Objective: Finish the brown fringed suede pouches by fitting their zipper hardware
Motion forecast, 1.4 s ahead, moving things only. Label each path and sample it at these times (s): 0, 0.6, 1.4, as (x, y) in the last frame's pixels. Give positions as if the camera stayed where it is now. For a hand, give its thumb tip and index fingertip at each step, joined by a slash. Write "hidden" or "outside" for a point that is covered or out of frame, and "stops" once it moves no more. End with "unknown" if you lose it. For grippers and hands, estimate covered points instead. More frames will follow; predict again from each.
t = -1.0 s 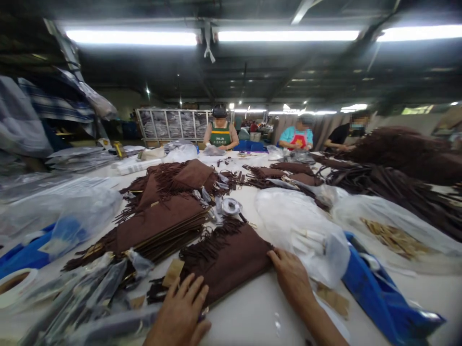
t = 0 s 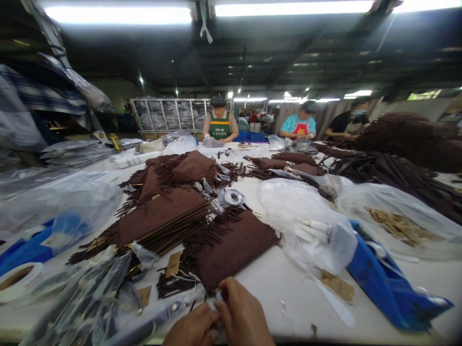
brown fringed suede pouch with gold zipper: (230, 248) (228, 243) (236, 237)
left hand: (212, 324)/(221, 320) (209, 290)/(218, 281) (219, 248)/(219, 255)
right hand: (225, 306)/(220, 294) (235, 287)/(231, 285) (240, 254)/(239, 250)

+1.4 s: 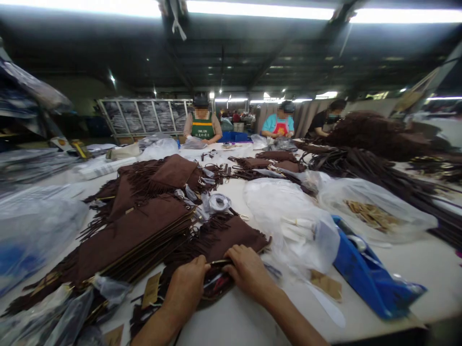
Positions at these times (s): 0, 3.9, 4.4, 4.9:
brown fringed suede pouch with gold zipper: (222, 248) hidden (276, 232) hidden

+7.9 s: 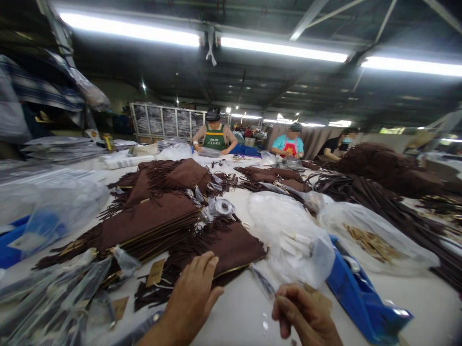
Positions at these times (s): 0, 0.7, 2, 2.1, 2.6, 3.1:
brown fringed suede pouch with gold zipper: (222, 252) (225, 240) (221, 241) stops
left hand: (220, 287)/(222, 266) (196, 263)/(205, 252) (193, 271)/(207, 261) (191, 275)/(205, 262) (193, 275)/(204, 266) (200, 266)/(201, 272)
right hand: (276, 295)/(271, 304) (218, 265)/(215, 264) (217, 270)/(211, 272) (216, 273)/(210, 273) (215, 279)/(208, 276) (216, 277)/(210, 274)

